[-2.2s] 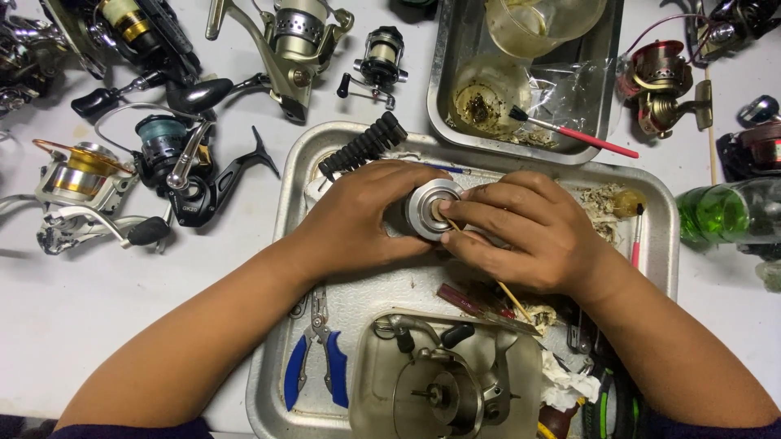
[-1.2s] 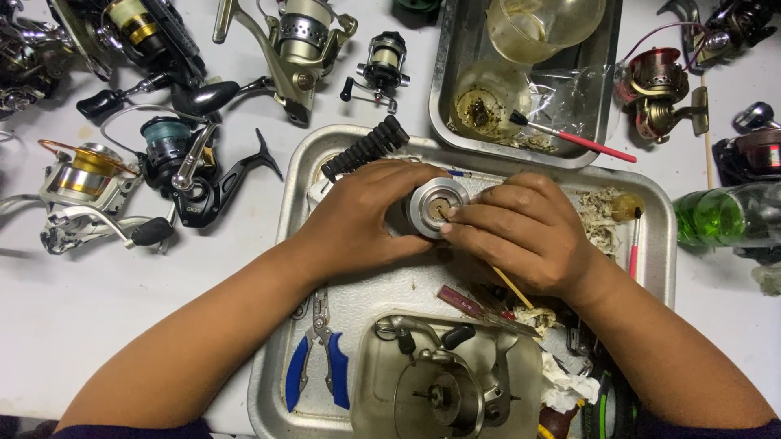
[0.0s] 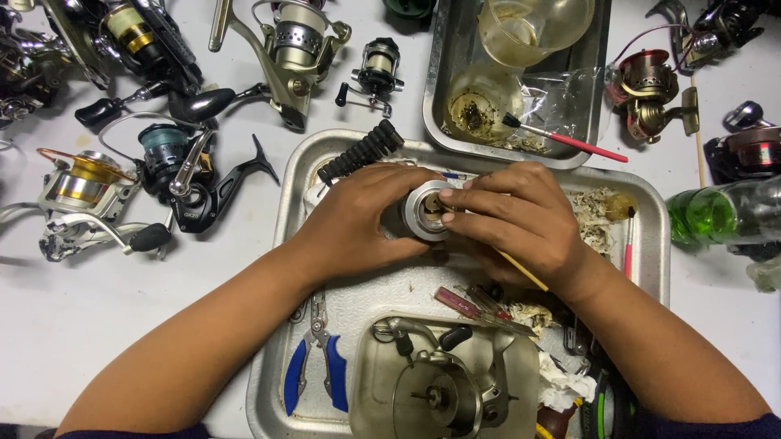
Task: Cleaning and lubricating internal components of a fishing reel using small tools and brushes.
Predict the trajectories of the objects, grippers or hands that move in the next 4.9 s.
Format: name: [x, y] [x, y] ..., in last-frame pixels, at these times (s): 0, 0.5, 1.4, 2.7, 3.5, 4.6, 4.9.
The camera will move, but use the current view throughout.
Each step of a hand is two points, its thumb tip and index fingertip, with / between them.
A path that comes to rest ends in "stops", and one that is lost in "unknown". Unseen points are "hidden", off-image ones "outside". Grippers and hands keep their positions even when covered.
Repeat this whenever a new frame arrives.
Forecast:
thin wooden skewer: [494, 248] [504, 238] [564, 144] [494, 190] [496, 184] [500, 211] [498, 202]
brown drag washer: [434, 204] [440, 201] [494, 192] [469, 245] stops
right hand: [460, 234]/[447, 219] [463, 225]/[453, 216] [522, 178]/[510, 172] [469, 206]/[464, 189] [470, 197]/[469, 180] [464, 217]/[479, 206] [465, 211]/[480, 202]

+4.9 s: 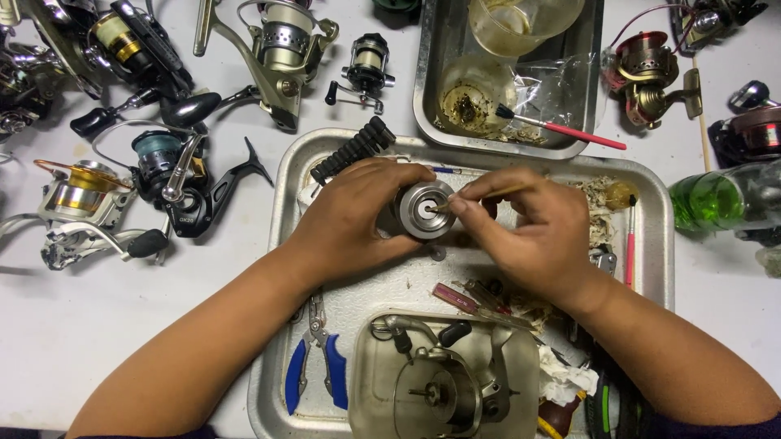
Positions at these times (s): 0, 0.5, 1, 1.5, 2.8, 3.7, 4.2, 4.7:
thin wooden skewer: [488, 195] [488, 186] [493, 206] [492, 210] [495, 211] [498, 206] [509, 205] [507, 206]
left hand: [434, 249]/[430, 179] [437, 243]/[429, 175] [435, 244]/[429, 175] [435, 246]/[429, 176] [437, 252]/[429, 179] [436, 250]/[432, 181] [430, 249]/[425, 207] [430, 249]/[429, 215]
right hand: [455, 206]/[470, 196] [457, 198]/[468, 189] [450, 212]/[469, 200] [450, 209]/[471, 202] [459, 215]/[464, 197] [464, 217]/[465, 202] [471, 212]/[474, 202] [471, 217]/[474, 203]

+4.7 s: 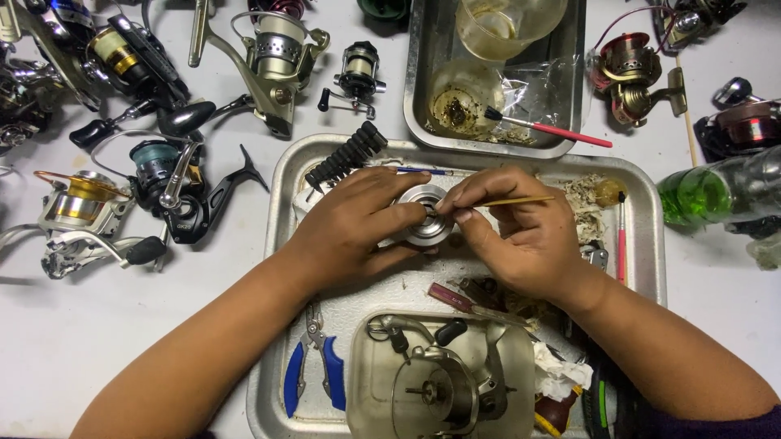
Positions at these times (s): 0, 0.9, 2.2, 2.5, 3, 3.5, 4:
silver reel spool: [426, 216] [425, 216] [426, 217] [426, 216] [424, 213] [415, 189] [416, 191]
thin wooden skewer: [494, 204] [493, 185] [491, 184] [490, 185] [559, 151] [491, 237] [482, 249]
left hand: [423, 249]/[420, 216] [421, 243]/[420, 215] [428, 250]/[421, 219] [423, 245]/[421, 217] [427, 249]/[423, 214] [425, 237]/[411, 197] [427, 237]/[412, 196]
right hand: [460, 215]/[462, 202] [462, 199]/[474, 195] [460, 201]/[467, 194] [458, 202]/[466, 193] [520, 168]/[533, 151] [488, 232]/[485, 217] [456, 244]/[460, 236]

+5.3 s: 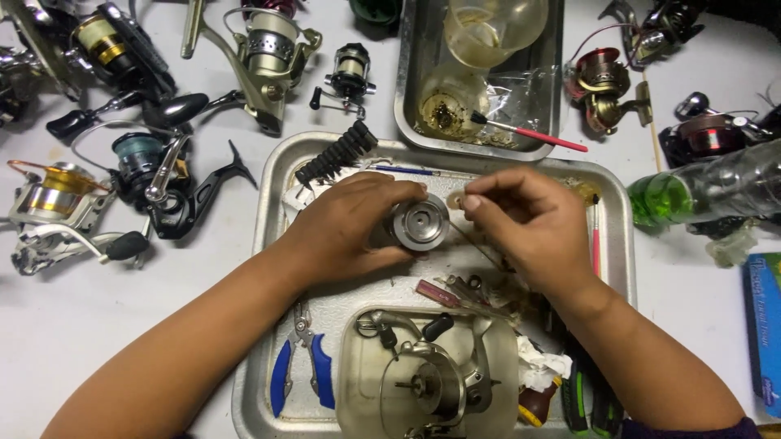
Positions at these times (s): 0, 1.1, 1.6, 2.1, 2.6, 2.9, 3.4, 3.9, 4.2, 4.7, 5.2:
silver reel spool: [420, 223] [418, 220] [422, 228] [422, 227] [419, 224] [418, 224] [398, 174] [403, 184] [410, 198] [418, 225] [417, 218]
brown drag washer: [455, 200] [451, 215] [433, 224] [427, 226] [421, 223] [421, 224] [398, 175] [404, 183] [411, 199] hidden hidden
small silver washer: [421, 256] [421, 256] [421, 256] [421, 256] [421, 256] [421, 256] [421, 256] [432, 246] [440, 238] [421, 225] [419, 218]
left hand: [415, 256]/[424, 194] [412, 252]/[422, 189] [414, 257]/[430, 196] [412, 261]/[432, 196] [410, 256]/[429, 190] [414, 257]/[426, 192] [415, 216]/[397, 178] [409, 224]/[398, 167] [410, 241]/[407, 171] [422, 256]/[423, 198] [419, 253]/[418, 191]
right hand: [471, 202]/[472, 185] [466, 222]/[465, 215] [445, 224]/[445, 227] [437, 227]/[438, 231] [436, 243]/[435, 233] [432, 246]/[434, 228] [420, 258]/[422, 239] [423, 258]/[424, 252] [444, 250]/[439, 238] [430, 239]/[426, 225] [440, 226]/[437, 211]

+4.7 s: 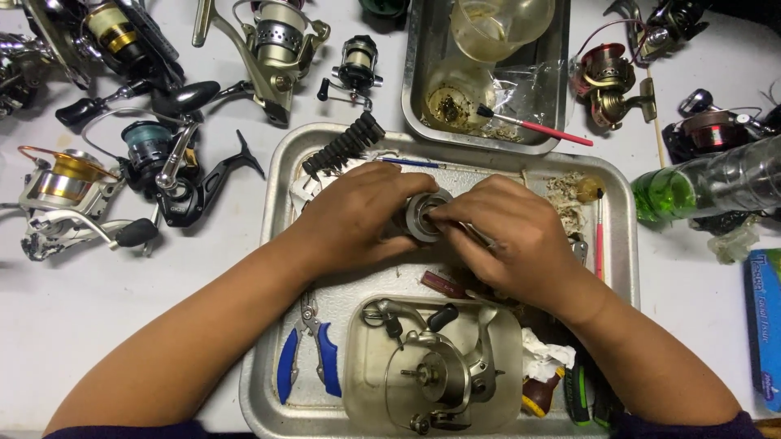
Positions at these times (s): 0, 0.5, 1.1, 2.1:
silver reel spool: [427, 216] [426, 209] [399, 163] [441, 183]
small silver washer: [431, 215] [429, 207] [400, 162] [442, 183]
left hand: [430, 246]/[433, 189] [427, 244]/[428, 182] [415, 202]/[382, 132] [455, 227]/[472, 146]
right hand: [439, 229]/[436, 215] [450, 216]/[447, 201] [411, 244]/[417, 224] [526, 171]/[534, 148]

